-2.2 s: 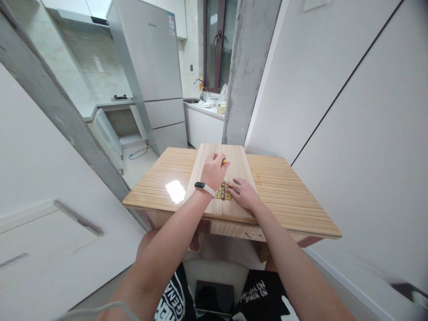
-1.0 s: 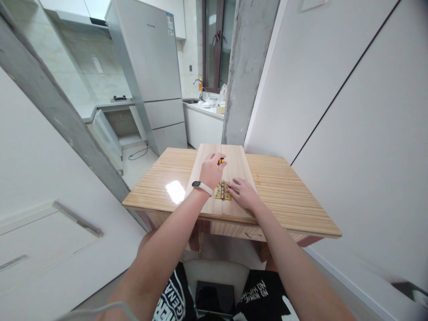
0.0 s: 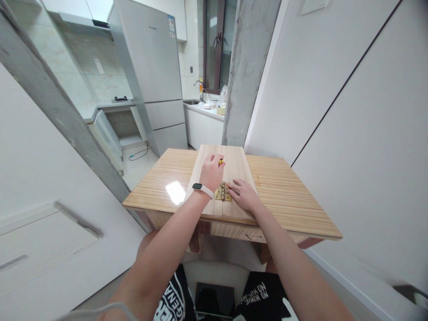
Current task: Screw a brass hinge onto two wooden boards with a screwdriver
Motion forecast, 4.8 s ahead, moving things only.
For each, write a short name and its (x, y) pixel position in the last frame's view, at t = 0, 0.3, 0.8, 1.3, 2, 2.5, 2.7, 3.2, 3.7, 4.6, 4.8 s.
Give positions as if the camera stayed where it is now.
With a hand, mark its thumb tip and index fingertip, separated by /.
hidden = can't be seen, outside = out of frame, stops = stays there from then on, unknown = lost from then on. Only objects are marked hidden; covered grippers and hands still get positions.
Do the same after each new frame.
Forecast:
yellow and black screwdriver: (221, 163) (220, 164) (220, 165) (220, 165) (220, 165) (242, 165) (248, 170) (253, 176) (255, 176) (253, 176) (252, 174)
small metal screw: hidden hidden hidden hidden hidden hidden hidden (207, 177) (220, 172) (231, 180) (231, 181)
left hand: (223, 163)/(226, 158) (225, 163)/(225, 158) (226, 164)/(225, 159) (224, 163)/(224, 158) (223, 159)/(222, 153) (212, 166)/(212, 163) (203, 177)/(205, 175) (204, 177)/(206, 178) (216, 173)/(220, 173) (228, 181)/(232, 183) (229, 180)/(232, 183)
right hand: (230, 190)/(227, 185) (230, 190)/(227, 185) (230, 190)/(227, 185) (230, 190)/(227, 185) (230, 181)/(230, 172) (236, 166)/(239, 161) (241, 170)/(244, 167) (246, 176)/(249, 174) stops

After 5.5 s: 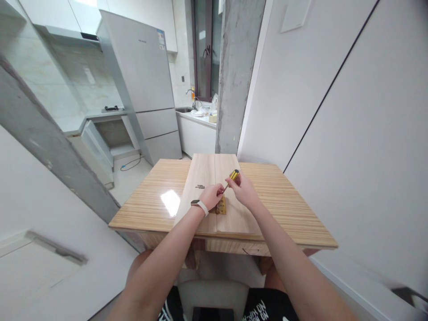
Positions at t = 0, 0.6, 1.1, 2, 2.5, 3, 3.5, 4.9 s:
yellow and black screwdriver: (231, 179) (229, 176) (227, 178) (227, 177) (227, 177) (226, 177) (225, 178) (222, 178)
left hand: (222, 195)/(225, 193) (211, 190)/(215, 187) (202, 206)/(200, 206) (204, 186)/(204, 184) (207, 185)/(207, 181) (219, 211)/(217, 192) (220, 211)/(217, 193) (218, 214)/(217, 196)
right hand: (228, 179)/(230, 179) (227, 178)/(226, 167) (227, 177)/(224, 171) (227, 178)/(223, 171) (227, 177)/(223, 171) (227, 172)/(222, 168) (225, 169)/(223, 169) (224, 168)/(220, 167)

